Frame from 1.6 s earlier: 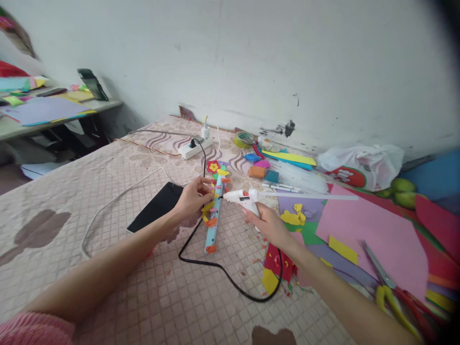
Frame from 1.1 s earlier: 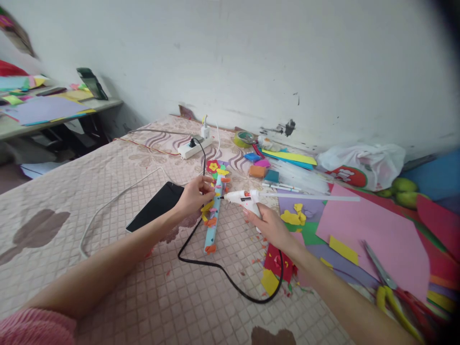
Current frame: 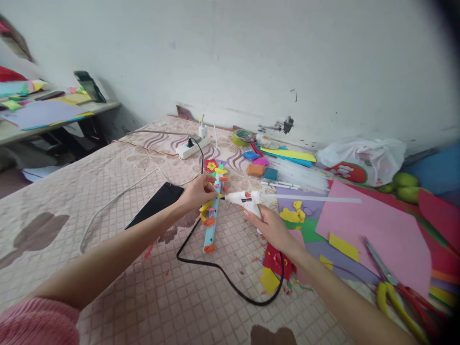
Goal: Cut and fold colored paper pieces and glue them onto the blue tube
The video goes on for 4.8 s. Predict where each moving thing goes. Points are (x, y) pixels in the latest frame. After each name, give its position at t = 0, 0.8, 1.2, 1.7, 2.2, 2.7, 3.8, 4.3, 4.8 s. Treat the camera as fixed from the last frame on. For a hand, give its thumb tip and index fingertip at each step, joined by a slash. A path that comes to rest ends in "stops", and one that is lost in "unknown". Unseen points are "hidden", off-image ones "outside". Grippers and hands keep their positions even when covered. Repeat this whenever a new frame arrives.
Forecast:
white hot glue gun: (246, 200) (260, 195) (264, 195) stops
left hand: (216, 195)/(217, 184) (216, 196)/(218, 182) (216, 197)/(219, 183) (215, 197)/(218, 183) (216, 196)/(218, 183) (216, 196)/(218, 184) (204, 197)/(204, 187) (197, 203)/(198, 192) (195, 210)/(196, 202)
right hand: (248, 213)/(248, 218) (258, 207)/(258, 211) (264, 208)/(263, 202) (241, 224)/(233, 218) (224, 211)/(219, 201) (225, 210)/(219, 201) (232, 199)/(231, 199) (233, 209)/(230, 212) (277, 293)/(275, 300)

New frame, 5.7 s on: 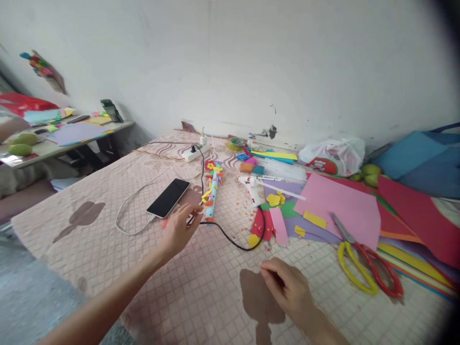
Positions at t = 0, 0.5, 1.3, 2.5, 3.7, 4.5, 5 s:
left hand: (201, 215)/(204, 213) (192, 221)/(196, 219) (198, 228)/(200, 222) (193, 233)/(197, 226) (266, 250)/(266, 254) (269, 259)/(277, 256) (269, 261)/(276, 261)
right hand: (265, 272)/(259, 271) (217, 217)/(207, 214) (221, 212)/(222, 217) (230, 243)/(224, 243) (301, 237)/(295, 235) (289, 234)/(281, 230) (311, 238)/(300, 234)

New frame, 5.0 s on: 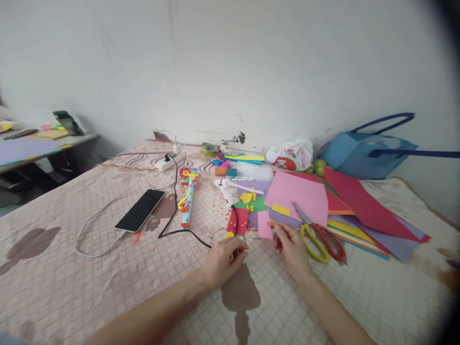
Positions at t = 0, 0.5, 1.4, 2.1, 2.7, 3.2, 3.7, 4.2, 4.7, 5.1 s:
large pink paper sheet: (298, 196) (298, 196) (298, 196) (298, 196) (298, 196) (298, 196) (305, 197) (312, 198) (309, 200) (309, 200)
left hand: (242, 253)/(248, 252) (247, 256)/(247, 261) (246, 259)/(251, 256) (250, 264)/(255, 261) (244, 256)/(251, 253) (243, 255)/(249, 251) (243, 256)/(249, 254) stops
right hand: (275, 225)/(268, 224) (274, 229)/(268, 226) (270, 234)/(264, 229) (274, 234)/(266, 229) (280, 230)/(273, 226) (288, 216)/(281, 213) (276, 200)/(274, 198) (276, 192)/(276, 186) (266, 202)/(263, 199) (266, 203)/(262, 198)

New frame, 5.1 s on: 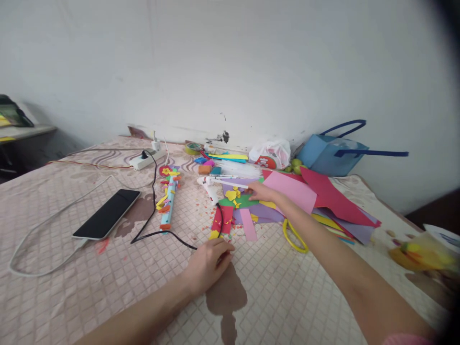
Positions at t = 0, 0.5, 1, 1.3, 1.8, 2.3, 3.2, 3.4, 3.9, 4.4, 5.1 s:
green paper strip: (241, 200) (239, 196) (260, 163) (260, 220) (261, 260) (258, 258) (257, 241) (256, 242) (258, 245) stops
left hand: (228, 255)/(237, 253) (229, 254)/(237, 253) (229, 254)/(234, 256) (236, 246)/(234, 247) (242, 230)/(234, 226) (248, 248)/(247, 242) (251, 251)/(245, 245) (249, 248)/(244, 247) (250, 248)/(241, 244) (249, 248)/(236, 224) (251, 250)/(240, 226)
right hand: (250, 200)/(246, 196) (248, 196)/(250, 193) (262, 173)/(263, 176) (264, 219)/(265, 220) (264, 245)/(258, 237) (261, 254)/(258, 249) (257, 251)/(259, 248) (256, 252)/(258, 249) (256, 248)/(259, 252) stops

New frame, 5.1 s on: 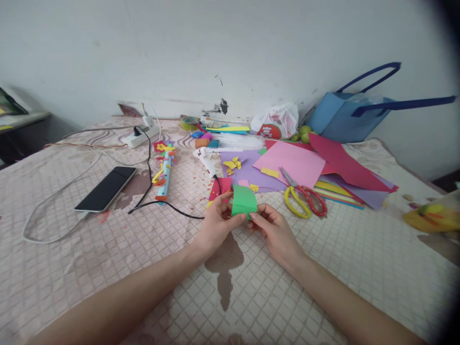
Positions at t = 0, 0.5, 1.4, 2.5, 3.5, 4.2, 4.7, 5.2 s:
green paper strip: (244, 201) (243, 204) (247, 205) (246, 204) (247, 209) (251, 209) (244, 209) (241, 223)
left hand: (246, 216)/(236, 195) (247, 218)/(238, 198) (250, 218)/(248, 216) (243, 211)/(237, 218) (244, 208)/(240, 215) (249, 219)/(243, 217) (241, 206)/(240, 205) (232, 206)/(232, 203)
right hand: (251, 214)/(253, 217) (251, 215)/(251, 216) (253, 213)/(257, 219) (246, 219)/(245, 220) (253, 220)/(256, 227) (260, 216)/(259, 220) (268, 212)/(268, 212) (265, 222)/(264, 223)

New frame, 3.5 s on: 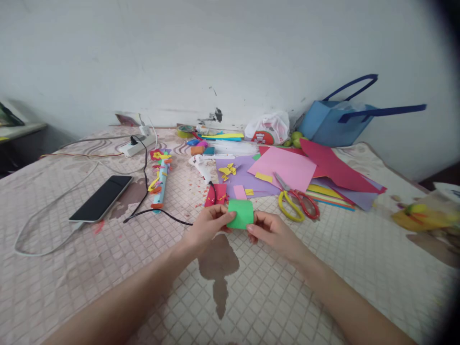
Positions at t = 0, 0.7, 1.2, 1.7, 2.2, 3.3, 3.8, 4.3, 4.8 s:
green paper strip: (241, 214) (245, 213) (238, 213) (235, 228) (228, 254) (216, 247) (219, 239) (217, 234) (215, 231)
red and yellow scissors: (290, 194) (290, 194) (290, 194) (290, 194) (290, 194) (290, 194) (289, 196) (285, 218) (279, 263)
left hand: (238, 212)/(234, 219) (243, 224)/(238, 222) (235, 211)/(234, 210) (227, 211)/(227, 208) (248, 240)/(244, 238) (237, 214)/(231, 223) (239, 228)/(237, 229) (233, 223)/(236, 223) (228, 219)/(232, 218)
right hand: (246, 224)/(250, 231) (253, 220)/(253, 224) (261, 216)/(261, 216) (258, 226)/(258, 227) (249, 229)/(246, 224) (246, 231)/(252, 239) (288, 205)/(298, 201) unknown

